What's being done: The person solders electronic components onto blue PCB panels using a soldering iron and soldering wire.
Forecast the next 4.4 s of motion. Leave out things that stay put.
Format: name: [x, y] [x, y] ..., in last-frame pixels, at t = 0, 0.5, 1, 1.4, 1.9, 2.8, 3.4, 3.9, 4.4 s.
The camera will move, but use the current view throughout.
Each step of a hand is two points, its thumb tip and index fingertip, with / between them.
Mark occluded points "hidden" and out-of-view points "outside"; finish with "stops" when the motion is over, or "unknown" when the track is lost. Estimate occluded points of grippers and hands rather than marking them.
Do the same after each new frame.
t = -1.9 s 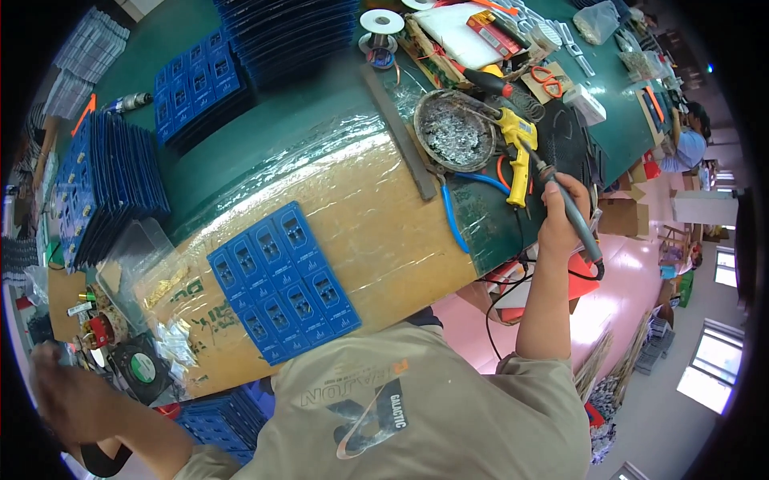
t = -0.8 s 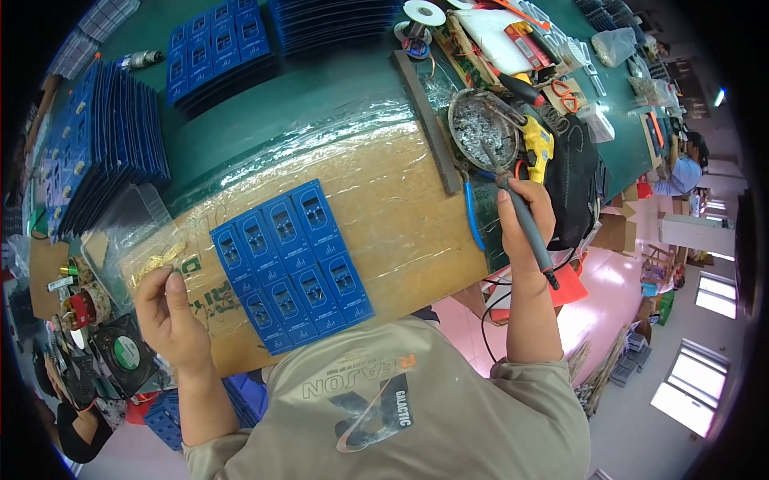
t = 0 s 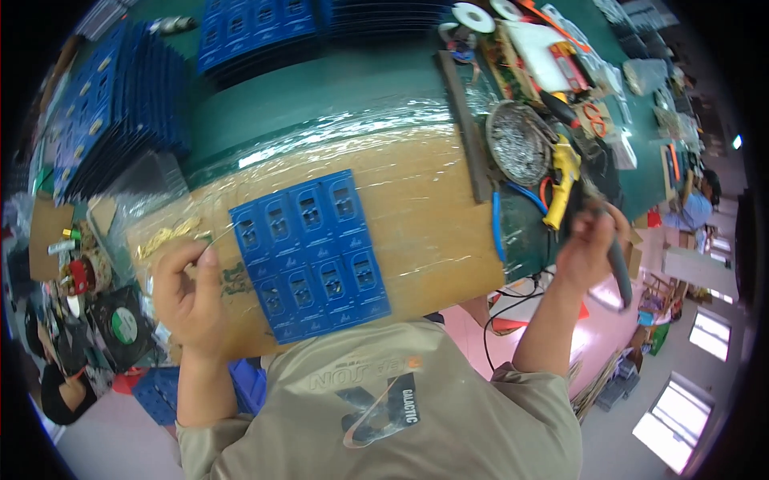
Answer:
gray-handled soldering iron: [607, 238] [485, 211] [454, 230] [450, 230] [450, 232] [444, 232] [438, 233] [437, 235] [444, 237]
thin solder wire: [217, 239] [323, 225] [337, 209] [341, 207] [343, 206] [340, 206] [337, 207] [336, 208] [343, 213]
left hand: [209, 252]/[201, 246] [307, 240]/[302, 230] [323, 222]/[323, 211] [327, 222]/[328, 211] [329, 221]/[330, 213] unknown
right hand: [593, 204]/[592, 198] [466, 203]/[472, 191] [422, 231]/[437, 214] [422, 231]/[439, 212] [425, 233]/[439, 214] [418, 234]/[432, 217] [412, 237]/[426, 216] [410, 242]/[423, 221] [422, 238]/[434, 222]

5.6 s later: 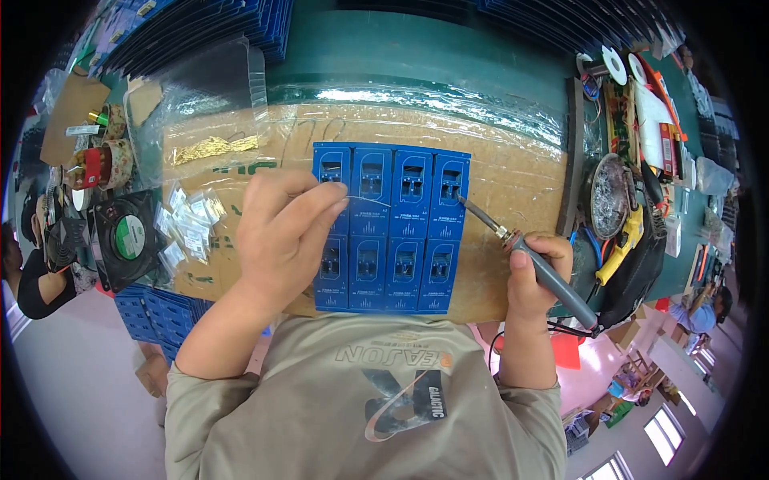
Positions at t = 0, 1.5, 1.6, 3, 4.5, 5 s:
gray-handled soldering iron: [531, 258] [515, 247] [514, 247] [500, 245] [492, 248] [500, 252]
thin solder wire: [364, 199] [392, 180] [391, 180] [387, 180] [385, 183] [392, 190]
left hand: [335, 203]/[337, 187] [362, 191]/[365, 188] [363, 191]/[366, 188] [360, 195]/[361, 194] [360, 196]/[359, 195] [363, 201]/[369, 198]
right hand: [509, 253]/[530, 242] [489, 238]/[511, 227] [488, 238]/[510, 226] [470, 241]/[496, 226] [458, 240]/[486, 227] [475, 244]/[496, 235]

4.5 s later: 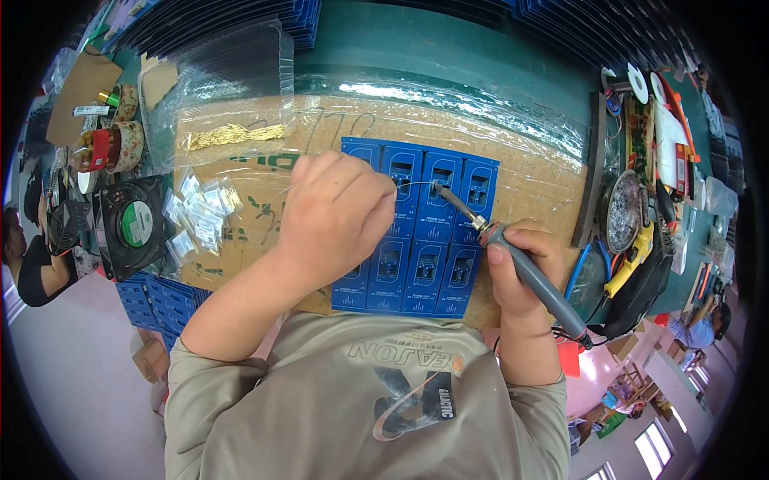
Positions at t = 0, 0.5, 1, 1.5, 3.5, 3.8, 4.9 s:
gray-handled soldering iron: [513, 256] [521, 261] [519, 261] [503, 250] [486, 245] [483, 246] [489, 255]
thin solder wire: [412, 184] [418, 191] [401, 183] [384, 176] hidden [383, 179] [392, 190]
right hand: [480, 246]/[509, 235] [496, 251]/[518, 243] [491, 250]/[514, 243] [470, 247]/[496, 230] [449, 246]/[478, 226] [448, 246]/[477, 226] [457, 247]/[484, 235]

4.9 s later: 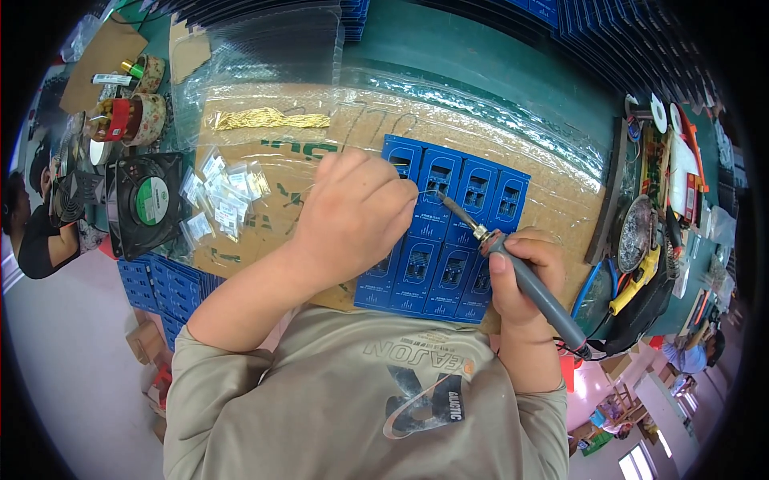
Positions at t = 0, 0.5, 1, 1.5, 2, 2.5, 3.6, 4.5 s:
gray-handled soldering iron: [513, 264] [533, 257] [508, 239] [499, 240] [497, 244] [490, 245] [484, 243] [489, 250]
thin solder wire: [427, 192] [389, 186] [373, 175] [384, 176] [380, 174] [381, 177] [378, 174] [385, 185]
left hand: [405, 200]/[411, 194] [358, 197]/[366, 181] [353, 188]/[351, 179] [358, 186]/[360, 180] [355, 187]/[358, 179] [356, 189]/[358, 181] [355, 187]/[356, 180] [366, 195]/[366, 185]
right hand: [483, 254]/[510, 244] [508, 252]/[531, 236] [472, 233]/[498, 218] [462, 236]/[489, 218] [459, 239]/[489, 219] [451, 241]/[481, 220] [440, 246]/[471, 219] [451, 245]/[475, 226]

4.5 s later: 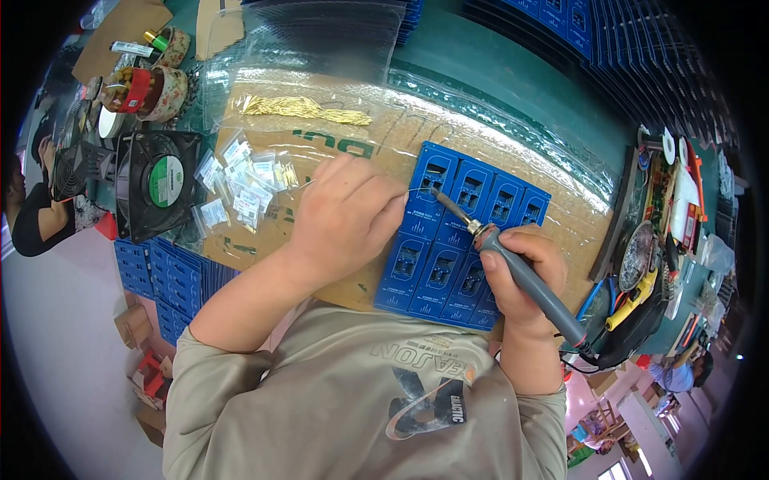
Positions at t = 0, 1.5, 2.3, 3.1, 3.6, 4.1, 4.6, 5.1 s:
gray-handled soldering iron: [511, 262] [485, 324] [480, 325] [477, 322] [477, 322] [475, 323] [477, 330] [476, 329]
thin solder wire: [417, 190] [399, 258] [395, 258] [393, 254] [391, 254] [391, 256] [397, 265] [395, 263]
left hand: [396, 198]/[400, 189] [379, 265]/[378, 264] [374, 266]/[374, 265] [373, 262]/[372, 262] [371, 263]/[371, 263] [372, 264]/[372, 265] [377, 273]/[376, 269] [376, 273]/[377, 269]
right hand: [475, 254]/[501, 238] [458, 321]/[484, 306] [451, 323]/[476, 307] [448, 320]/[472, 305] [447, 321]/[473, 306] [445, 322]/[469, 306] [451, 327]/[471, 313] [450, 326]/[471, 313]

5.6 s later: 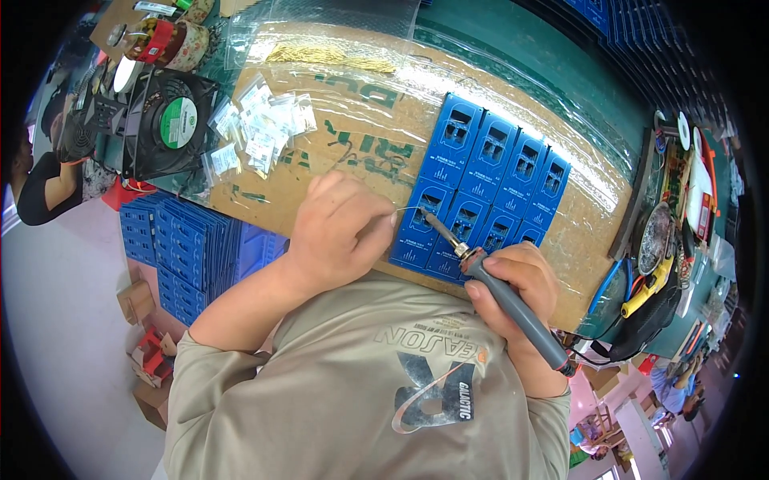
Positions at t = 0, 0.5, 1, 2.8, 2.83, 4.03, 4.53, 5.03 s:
gray-handled soldering iron: [493, 284] [522, 289] [531, 300] [523, 302] [523, 301] [522, 299] [517, 299] [522, 307]
thin solder wire: [406, 209] [402, 202] [450, 218] [449, 225] [448, 225] [444, 220] [443, 223] [450, 232]
left hand: [382, 215]/[387, 212] [387, 215]/[383, 208] [422, 226]/[433, 220] [420, 230]/[433, 223] [420, 231]/[434, 223] [417, 228]/[431, 218] [417, 231]/[434, 222] [424, 240]/[439, 229]
right hand: [467, 280]/[490, 264] [493, 289]/[522, 272] [506, 296]/[534, 284] [495, 295]/[522, 281] [495, 296]/[522, 281] [493, 293]/[520, 280] [491, 292]/[517, 278] [496, 298]/[520, 287]

